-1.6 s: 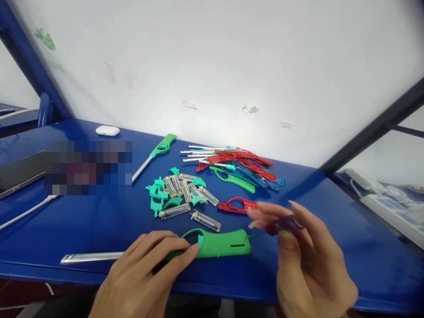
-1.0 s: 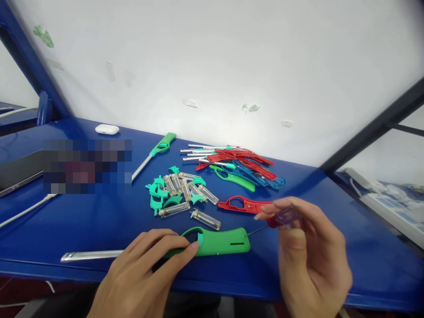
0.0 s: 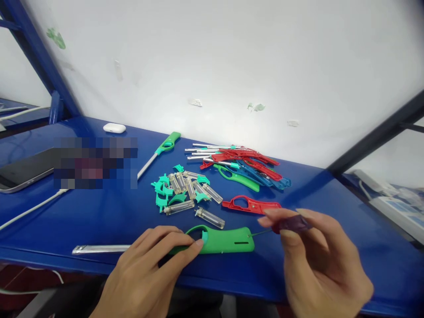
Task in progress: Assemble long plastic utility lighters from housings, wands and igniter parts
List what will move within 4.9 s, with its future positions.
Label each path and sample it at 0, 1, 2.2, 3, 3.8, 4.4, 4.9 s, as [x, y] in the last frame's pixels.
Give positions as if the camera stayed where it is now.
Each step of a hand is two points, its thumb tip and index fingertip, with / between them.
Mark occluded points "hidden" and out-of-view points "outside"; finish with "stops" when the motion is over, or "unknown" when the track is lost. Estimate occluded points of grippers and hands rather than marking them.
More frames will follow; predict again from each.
purple-handled screwdriver: [282, 227] [281, 231] [283, 224] [283, 225] [290, 235] stops
right hand: [279, 225]/[298, 213] [298, 236]/[296, 219] [275, 225]/[309, 208] [277, 227]/[289, 209] [275, 227]/[319, 222] [280, 228]/[312, 224] [283, 228]/[306, 227]

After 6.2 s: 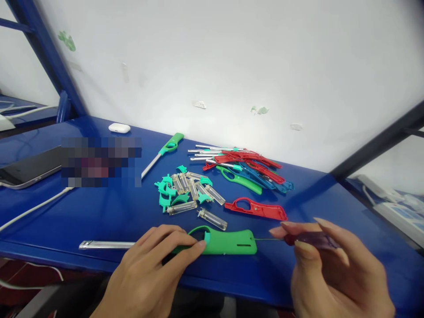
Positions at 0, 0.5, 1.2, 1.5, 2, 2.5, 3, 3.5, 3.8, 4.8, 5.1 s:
green utility lighter: [205, 243] [204, 240] [204, 244] [205, 245] [221, 250] [261, 197] [265, 200] [274, 197] [275, 195] [323, 212] [326, 213]
purple-handled screwdriver: [297, 239] [326, 252] [259, 221] stops
left hand: [172, 252]/[203, 247] [171, 250]/[203, 246] [172, 250]/[204, 246] [173, 252]/[205, 248] [210, 268]/[229, 259] [193, 220]/[204, 214] [191, 222]/[204, 216] [192, 222]/[204, 216] [191, 221]/[203, 214] [192, 226]/[206, 221] [191, 227]/[205, 222]
right hand: [294, 230]/[322, 224] [320, 237]/[336, 246] [269, 219]/[268, 218] [238, 254]/[234, 231] [233, 270]/[224, 248] [270, 229]/[266, 203] [272, 227]/[268, 206] [283, 225]/[289, 210] [278, 227]/[292, 211] [327, 223]/[324, 214] [316, 222]/[310, 212]

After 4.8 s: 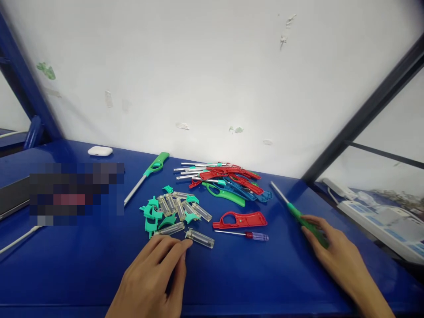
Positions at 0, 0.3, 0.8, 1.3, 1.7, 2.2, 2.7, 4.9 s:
red lighter housing half: hidden hidden [234, 173] [242, 177] [256, 176] [247, 184] [243, 246] [233, 268]
left hand: [181, 252]/[194, 244] [180, 253]/[194, 246] [179, 255]/[194, 249] [181, 256]/[194, 248] [182, 255]/[197, 250] [183, 254]/[198, 249] [173, 258]/[188, 241] unknown
right hand: [304, 228]/[301, 220] [293, 229]/[288, 220] [238, 185]/[234, 178] [248, 182]/[247, 176] [258, 183]/[255, 175] [250, 190]/[245, 182] [245, 250]/[240, 238] [227, 117]/[220, 118]

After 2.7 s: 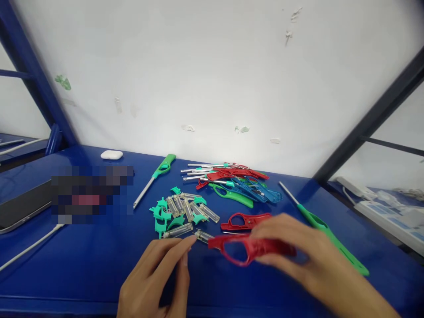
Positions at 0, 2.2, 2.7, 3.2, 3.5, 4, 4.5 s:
red lighter housing half: [252, 247] [242, 271] stops
metal wand tube with teal collar: hidden [239, 112] [218, 158] [235, 134] [248, 125] [258, 131] [256, 133]
metal nozzle insert with igniter wires: hidden [214, 165] [213, 162] [224, 142] [234, 129] [241, 121] [239, 126]
right hand: [255, 251]/[248, 239] [231, 118]/[224, 119] [209, 167]/[208, 160] [220, 142]/[225, 146] [229, 126]/[234, 133] [239, 115]/[240, 124] [237, 118]/[237, 126]

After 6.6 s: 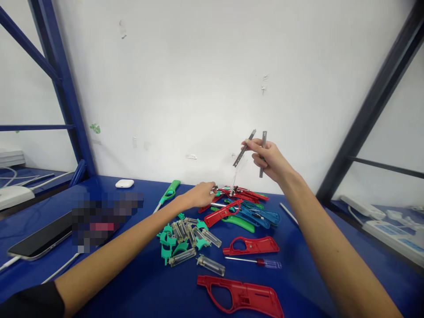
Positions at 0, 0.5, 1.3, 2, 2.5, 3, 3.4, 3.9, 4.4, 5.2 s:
metal wand tube with teal collar: [263, 154] [253, 157] [249, 151] [250, 152] [269, 138] [269, 137] [268, 137] [267, 136] [267, 139] [263, 138]
metal nozzle insert with igniter wires: [244, 148] [232, 157] [226, 151] [226, 156] [236, 175] [239, 176] stops
left hand: [220, 196]/[219, 189] [231, 171]/[230, 169] [232, 162]/[233, 170] [230, 165]/[235, 166] [234, 189]/[239, 193] [236, 192]/[241, 196] [236, 193]/[241, 197] [237, 193]/[240, 196] [239, 192]/[242, 197] [240, 190]/[246, 192]
right hand: [244, 141]/[243, 149] [229, 150]/[234, 158] [222, 149]/[227, 154] [241, 127]/[232, 144] [273, 116]/[273, 118] [275, 110]/[274, 116] [273, 110]/[272, 115] [271, 111]/[273, 116] [269, 115]/[276, 111] [265, 114]/[267, 115]

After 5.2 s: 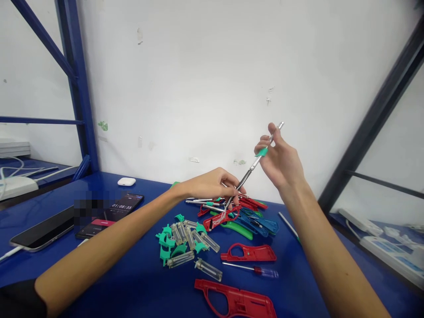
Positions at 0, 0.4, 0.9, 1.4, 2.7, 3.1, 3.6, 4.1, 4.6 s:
metal wand tube with teal collar: [267, 147] [252, 152] [249, 153] [227, 136] [210, 133] [211, 136] [212, 137] [210, 138] [210, 140]
metal nozzle insert with igniter wires: [241, 183] [233, 182] [234, 184] [226, 171] [223, 164] stops
left hand: [242, 195]/[248, 198] [241, 180]/[248, 173] [244, 180]/[249, 174] [230, 156]/[231, 151] [227, 146]/[223, 152] [231, 150]/[223, 158] [232, 151]/[221, 162] [231, 150]/[226, 160] [233, 153]/[224, 163]
right hand: [270, 124]/[272, 125] [256, 133]/[255, 136] [250, 136]/[244, 135] [245, 140]/[221, 152] [218, 167]/[222, 177] [219, 166]/[222, 173] [220, 162]/[223, 164] [220, 163]/[223, 160] [222, 162]/[226, 166]

